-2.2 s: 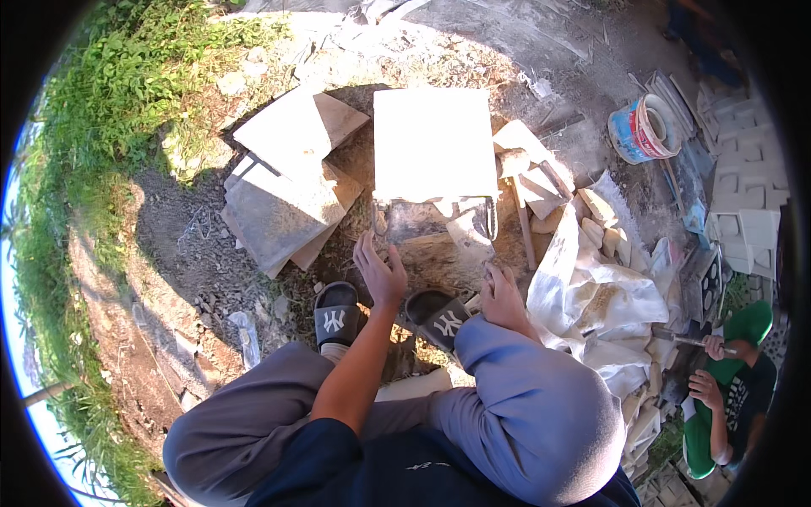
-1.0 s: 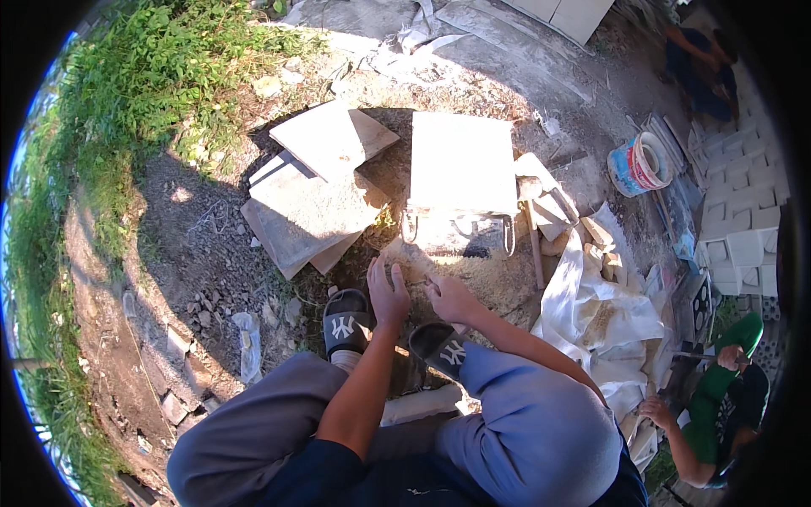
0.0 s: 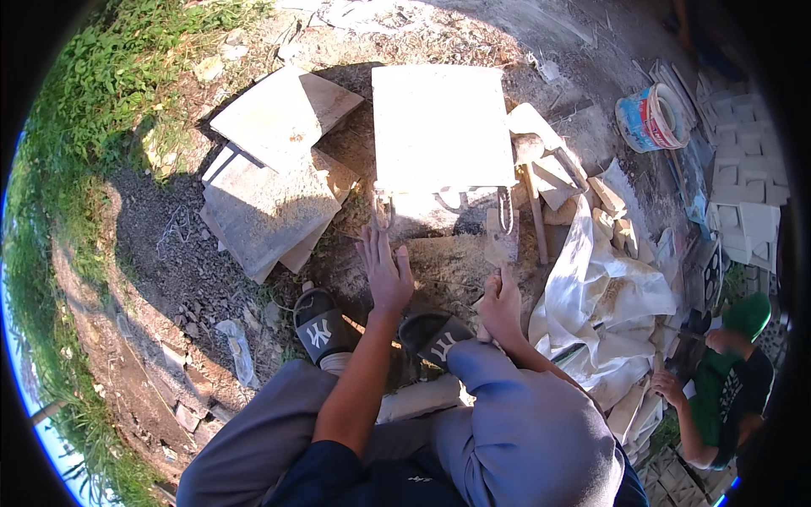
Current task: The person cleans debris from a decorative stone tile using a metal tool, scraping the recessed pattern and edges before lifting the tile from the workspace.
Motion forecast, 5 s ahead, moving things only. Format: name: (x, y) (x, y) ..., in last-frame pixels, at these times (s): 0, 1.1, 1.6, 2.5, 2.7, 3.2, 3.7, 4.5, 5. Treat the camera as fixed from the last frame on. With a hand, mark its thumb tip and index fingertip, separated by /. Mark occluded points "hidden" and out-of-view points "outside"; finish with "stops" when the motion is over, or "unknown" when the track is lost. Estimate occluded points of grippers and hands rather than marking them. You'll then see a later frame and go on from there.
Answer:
flat metal scraper with wooden handle: (502, 247) (410, 245) (461, 269) (446, 234) (511, 266) (474, 235) (500, 263) (513, 265) (444, 241)
left hand: (400, 249)/(383, 226) (372, 259)/(354, 240) (386, 262)/(372, 242) (387, 262)/(373, 243) (392, 260)/(377, 239) (381, 260)/(369, 241) (386, 256)/(375, 239) stops
right hand: (491, 281)/(500, 262) (428, 287)/(427, 266) (484, 305)/(476, 294) (455, 266)/(449, 261) (509, 297)/(504, 295) (483, 271)/(477, 264) (510, 297)/(512, 290) (515, 300)/(519, 293) (477, 285)/(478, 277)

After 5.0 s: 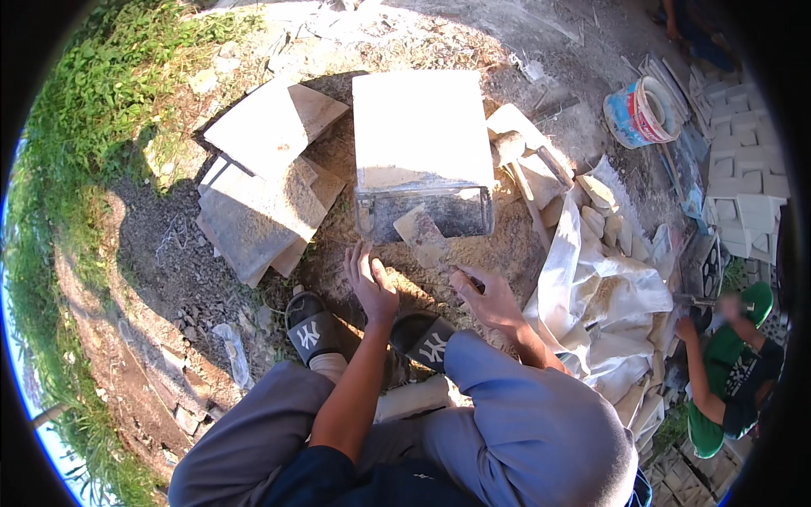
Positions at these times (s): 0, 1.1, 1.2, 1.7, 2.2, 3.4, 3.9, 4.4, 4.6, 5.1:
square metal block mold with patterned face and loop handles: (422, 152) (422, 152) (422, 152) (422, 152) (417, 149) (424, 146) (423, 158) (436, 213) (439, 237) (445, 249)
flat metal scraper with wooden handle: (428, 243) (519, 236) (519, 232) (532, 270) hidden hidden hidden hidden hidden hidden
left hand: (375, 261)/(368, 244) (364, 264)/(358, 244) (360, 266)/(355, 246) (348, 225)/(343, 213) (353, 167)/(357, 161) (361, 176)/(360, 174) (363, 201)/(368, 197) (375, 271)/(381, 258) (379, 288)/(381, 274) (382, 309)/(383, 293)
right hand: (462, 286)/(465, 278) (527, 274)/(531, 267) (534, 275)/(540, 267) (523, 223)/(523, 213) (480, 168)/(484, 172) (500, 196)/(487, 161) (498, 189)/(486, 193) (505, 248)/(490, 254) (505, 269)/(493, 271) (515, 288)/(496, 292)

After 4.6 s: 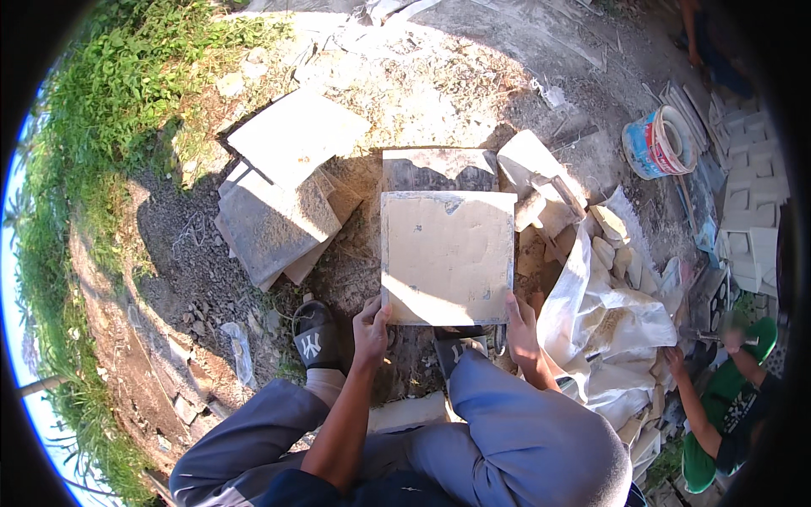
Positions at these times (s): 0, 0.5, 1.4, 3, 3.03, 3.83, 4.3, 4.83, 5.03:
square metal block mold with patterned face and loop handles: (447, 259) (451, 271) (460, 229) (454, 196) (455, 196) (457, 219) (456, 223) (451, 215) (451, 215)
left hand: (386, 303)/(389, 289) (387, 323)/(390, 308) (348, 246)/(363, 242) (352, 191)/(383, 164) (351, 190)/(384, 162) (336, 204)/(376, 179) (328, 226)/(363, 201) (327, 232)/(353, 210) (334, 231)/(356, 218)
right hand: (510, 294)/(499, 295) (518, 314)/(499, 316) (590, 224)/(538, 240) unknown

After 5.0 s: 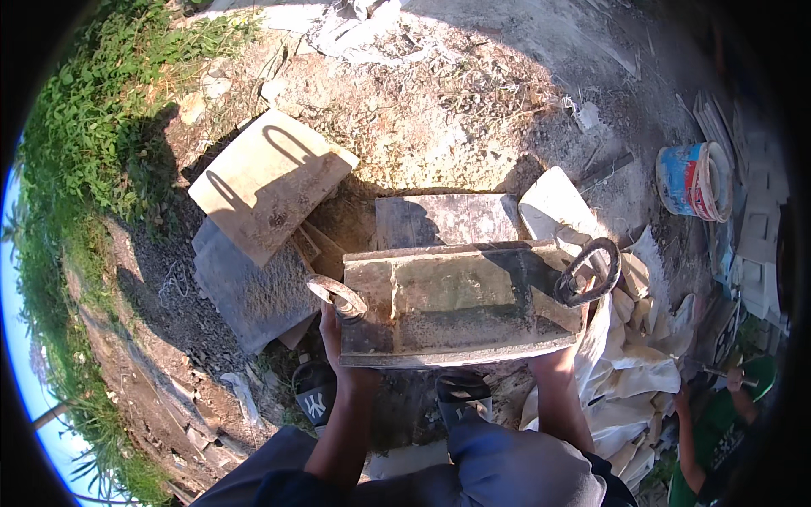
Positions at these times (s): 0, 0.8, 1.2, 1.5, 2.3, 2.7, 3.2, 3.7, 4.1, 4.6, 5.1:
square metal block mold with patterned face and loop handles: (461, 305) (456, 286) (456, 301) (460, 306) (463, 294) (454, 296) (451, 286) (447, 273) (446, 262) (446, 250) (459, 267)
left hand: (322, 310)/(347, 291) (355, 323)/(365, 324) (357, 346)/(361, 345) (358, 338)/(365, 329) (349, 298)/(362, 305) (347, 274)/(366, 284) (356, 239)/(378, 250) (361, 217)/(380, 229) (357, 223)/(373, 249) (353, 230)/(361, 264) (388, 249)/(383, 256)
right hand: (578, 315)/(554, 285) (554, 283)/(543, 263) (554, 329)/(555, 310) (549, 325)/(540, 310) (572, 305)/(554, 303) (557, 278)/(544, 298) (542, 242)/(532, 267) (534, 225)/(527, 255) (534, 228)/(523, 254) (533, 234)/(530, 265) (553, 224)/(548, 249)

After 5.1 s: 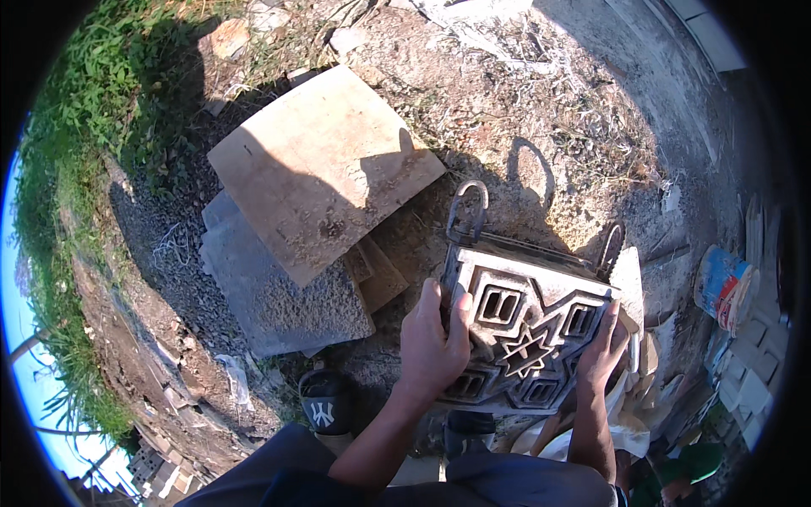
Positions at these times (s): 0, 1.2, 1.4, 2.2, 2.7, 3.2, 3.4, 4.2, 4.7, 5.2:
square metal block mold with patterned face and loop handles: (526, 332) (544, 308) (546, 309) (518, 309) (512, 316) (510, 309) (508, 304) (520, 338) stops
left hand: (464, 300)/(454, 302) (476, 400)/(430, 363) (484, 407)/(432, 357) (433, 350)/(435, 323) (419, 346)/(433, 344) (419, 342)/(432, 339) (418, 336)/(429, 321) (499, 370)/(495, 339) (492, 369)/(486, 337) (482, 354)/(488, 322)
right hand: (619, 311)/(602, 327) (630, 332)/(641, 315) (627, 331)/(637, 315) (595, 320)/(577, 328) (592, 322)/(566, 331) (583, 314)/(572, 306) (584, 311)/(564, 309) (595, 373)/(597, 363) (565, 379)/(579, 367) (561, 384)/(571, 370)

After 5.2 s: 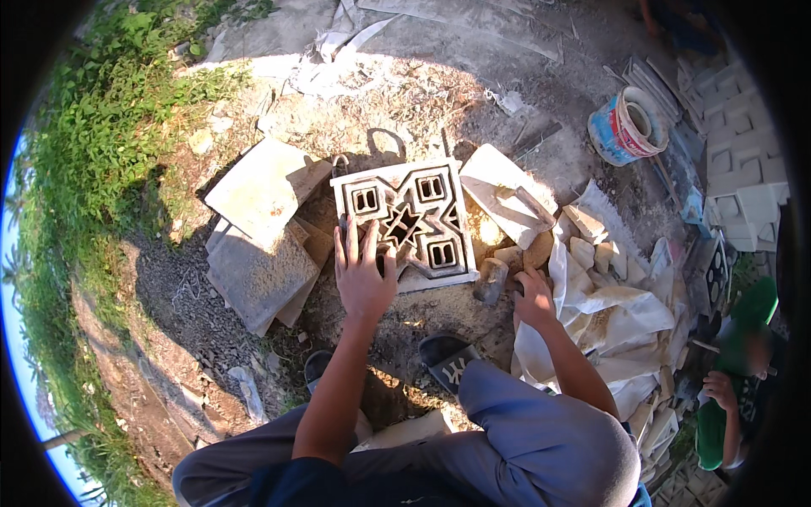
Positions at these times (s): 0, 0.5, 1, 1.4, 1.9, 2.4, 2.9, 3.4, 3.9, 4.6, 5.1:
left hand: (388, 252)/(375, 224) (386, 250)/(379, 231) (375, 226)/(360, 202) (414, 250)/(376, 201) (409, 249)/(378, 204) (396, 242)/(384, 210) (391, 246)/(384, 218) (386, 242)/(379, 217) (389, 244)/(378, 216) (383, 244)/(369, 215) (384, 250)/(372, 217)
right hand: (520, 292)/(519, 274) (516, 280)/(518, 269) (496, 239)/(491, 228) (421, 243)/(417, 225) (426, 252)/(414, 231) (459, 225)/(459, 217) (517, 283)/(519, 268) (537, 267)/(539, 265) (533, 219)/(541, 204) (534, 168)/(531, 161) (532, 171)/(517, 154)

